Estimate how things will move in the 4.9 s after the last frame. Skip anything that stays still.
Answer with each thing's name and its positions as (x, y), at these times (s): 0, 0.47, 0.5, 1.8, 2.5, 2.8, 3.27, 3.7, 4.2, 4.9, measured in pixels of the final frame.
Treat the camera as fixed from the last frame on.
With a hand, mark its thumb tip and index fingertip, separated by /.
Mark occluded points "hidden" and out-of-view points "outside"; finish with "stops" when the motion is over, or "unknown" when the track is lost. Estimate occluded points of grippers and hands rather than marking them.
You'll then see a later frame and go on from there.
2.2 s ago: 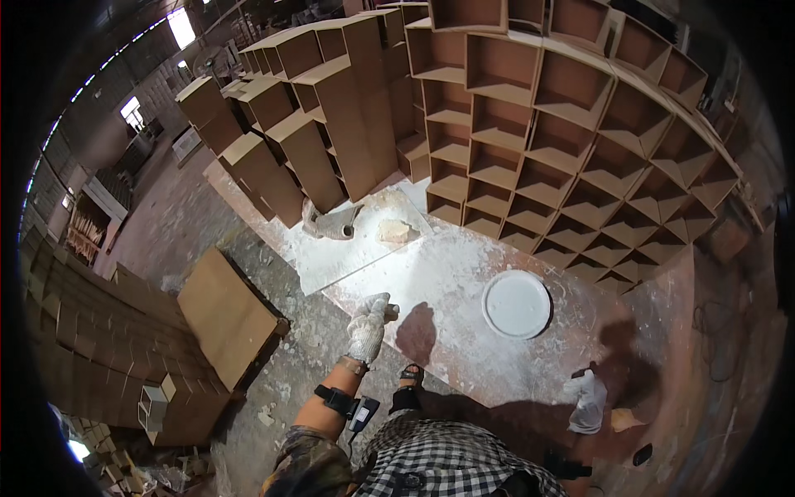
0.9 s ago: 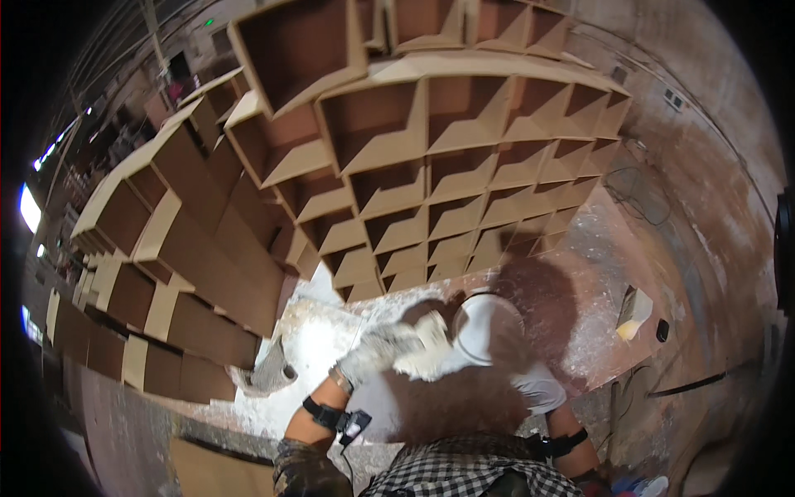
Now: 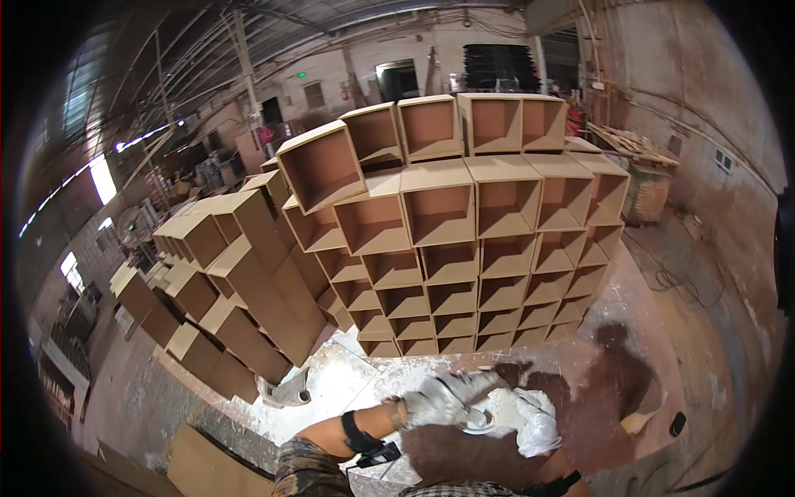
worn whitish sponge: (503, 408) (478, 391) (480, 390) hidden outside outside outside outside stops
left hand: (482, 419)/(493, 372) (418, 408)/(432, 396) (409, 407)/(426, 396) (383, 408)/(387, 404) outside outside outside outside outside outside
right hand: (515, 402)/(518, 393) (492, 400)/(487, 378) (492, 398)/(488, 379) (460, 444)/(464, 439) outside outside outside outside outside outside

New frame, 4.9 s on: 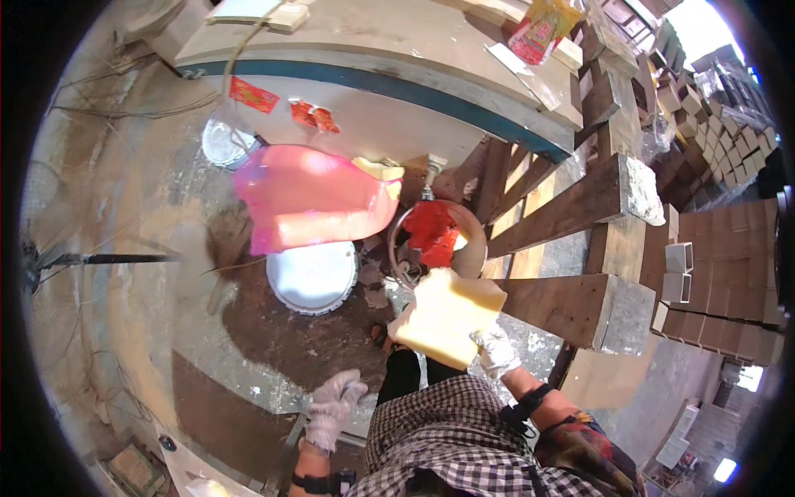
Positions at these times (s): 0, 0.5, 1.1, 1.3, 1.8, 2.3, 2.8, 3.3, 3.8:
yellow foam sponge: (447, 317) (364, 370) (310, 384) (287, 396) (307, 367) (344, 314) (335, 344) (351, 323) (356, 327)
left hand: (364, 386)/(353, 376) (347, 371)/(332, 303) (286, 349)/(286, 325) (242, 390)/(254, 344) (275, 394)/(277, 359) (310, 346)/(320, 333) (313, 378)/(318, 373) (354, 360)/(338, 355) (348, 365)/(345, 362)
right hand: (472, 335)/(471, 323) (415, 354)/(403, 332) (370, 367)/(351, 332) (343, 374)/(326, 338) (327, 374)/(317, 350) (357, 355)/(351, 338) (446, 254)/(447, 252) (441, 235)/(443, 236) (442, 245)/(445, 246)

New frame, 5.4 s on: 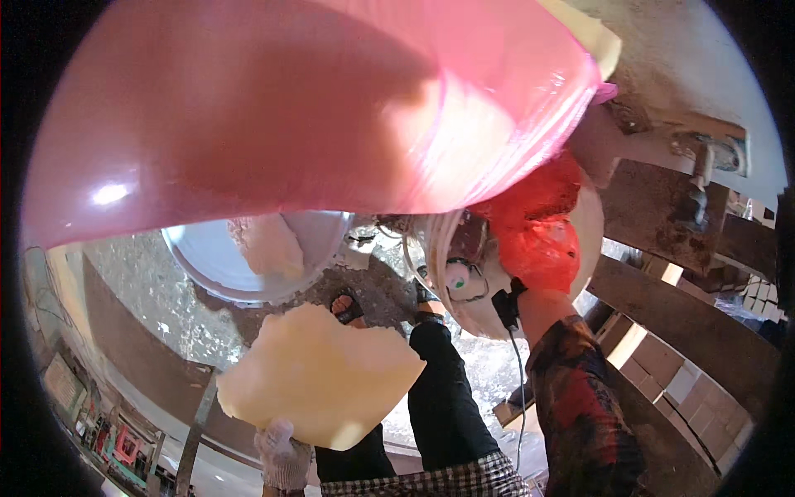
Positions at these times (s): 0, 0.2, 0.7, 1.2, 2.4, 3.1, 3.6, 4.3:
yellow foam sponge: (320, 376) (333, 403) (289, 458) hidden hidden hidden hidden hidden
green-handled scissors: hidden hidden (538, 368) outside hidden outside outside outside
left hand: (294, 422)/(281, 399) (293, 454)/(286, 417) outside/(237, 448) unknown
right hand: (488, 212)/(501, 222) (513, 246)/(526, 258) (540, 423)/(559, 417) outside unknown

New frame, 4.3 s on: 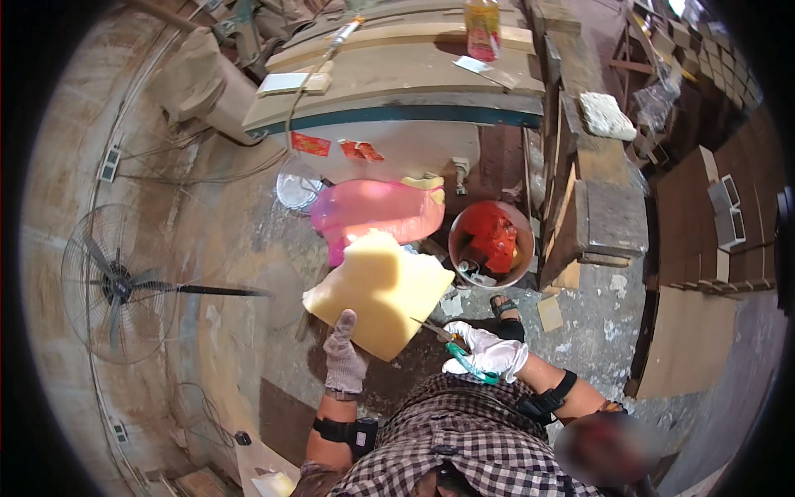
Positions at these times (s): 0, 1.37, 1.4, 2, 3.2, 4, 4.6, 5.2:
yellow foam sponge: (379, 292) (338, 270) (337, 273) (336, 269) (337, 280) (339, 276) (334, 278) (358, 279)
green-handled scissors: (450, 340) (411, 306) (410, 308) (407, 316) (416, 312) (404, 308) (409, 305) (399, 316)
left hand: (346, 312)/(348, 296) (315, 302)/(318, 282) (314, 303)/(318, 283) (352, 323)/(352, 304) (316, 311)/(304, 278) (325, 300)/(305, 269) (316, 312)/(303, 274) (341, 322)/(327, 309)
right hand: (443, 371)/(445, 334) (413, 332)/(405, 317) (413, 332)/(406, 317) (402, 336)/(403, 321) (405, 334)/(402, 308) (389, 329)/(382, 308) (393, 331)/(396, 305) (394, 350)/(375, 288)

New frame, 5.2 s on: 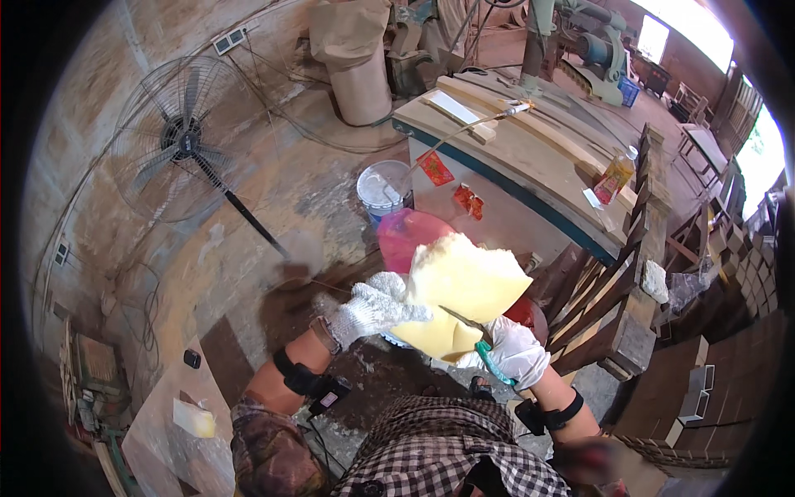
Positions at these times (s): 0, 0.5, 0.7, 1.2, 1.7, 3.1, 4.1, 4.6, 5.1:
yellow foam sponge: (457, 296) (459, 300) (455, 305) (450, 302) (439, 344) (433, 301) (431, 312) (427, 307) (417, 324)
green-handled scissors: (479, 338) (487, 336) (479, 335) (472, 336) (474, 354) (451, 340) (448, 337) (444, 332) (444, 343)
left hand: (424, 319)/(410, 302) (430, 321)/(418, 300) (434, 329)/(425, 297) (418, 330)/(416, 291) (401, 377)/(429, 299) (424, 326)/(419, 280) (415, 330)/(423, 322) (411, 329)/(407, 313) (406, 305)/(402, 287)
right hand: (461, 361)/(471, 309) (470, 369)/(469, 311) (471, 349)/(466, 314) (456, 357)/(459, 335) (469, 379)/(460, 357) (446, 347)/(438, 324) (439, 345)/(434, 328) (433, 343)/(429, 322) (436, 358)/(423, 333)

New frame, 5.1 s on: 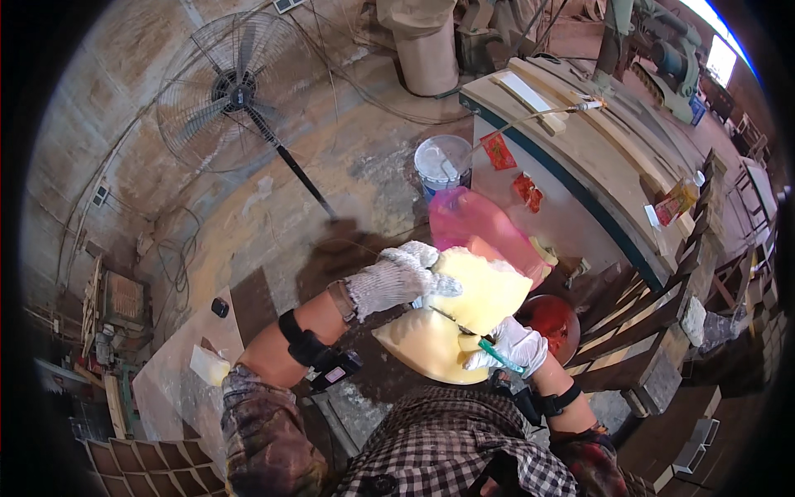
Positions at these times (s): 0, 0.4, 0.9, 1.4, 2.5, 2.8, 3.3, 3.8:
yellow foam sponge: (455, 316) (456, 338) (470, 336) (460, 343) (514, 356) (541, 326) (501, 325) (452, 339)
green-handled scissors: (478, 339) (484, 369) (484, 364) (477, 359) (539, 350) (529, 373) (524, 354) hidden
left hand: (448, 294)/(447, 274) (471, 317)/(474, 301) (430, 335)/(421, 320) (449, 340)/(445, 339) (520, 325)/(529, 329) (516, 313)/(529, 307) (472, 321)/(465, 308) (421, 345)/(418, 336)
right hand: (467, 354)/(459, 324) (455, 367)/(453, 314) (468, 363)/(465, 329) (461, 367)/(457, 339) (525, 348)/(523, 339) (526, 352)/(523, 349) (538, 353)/(540, 353) (500, 318)/(504, 286)

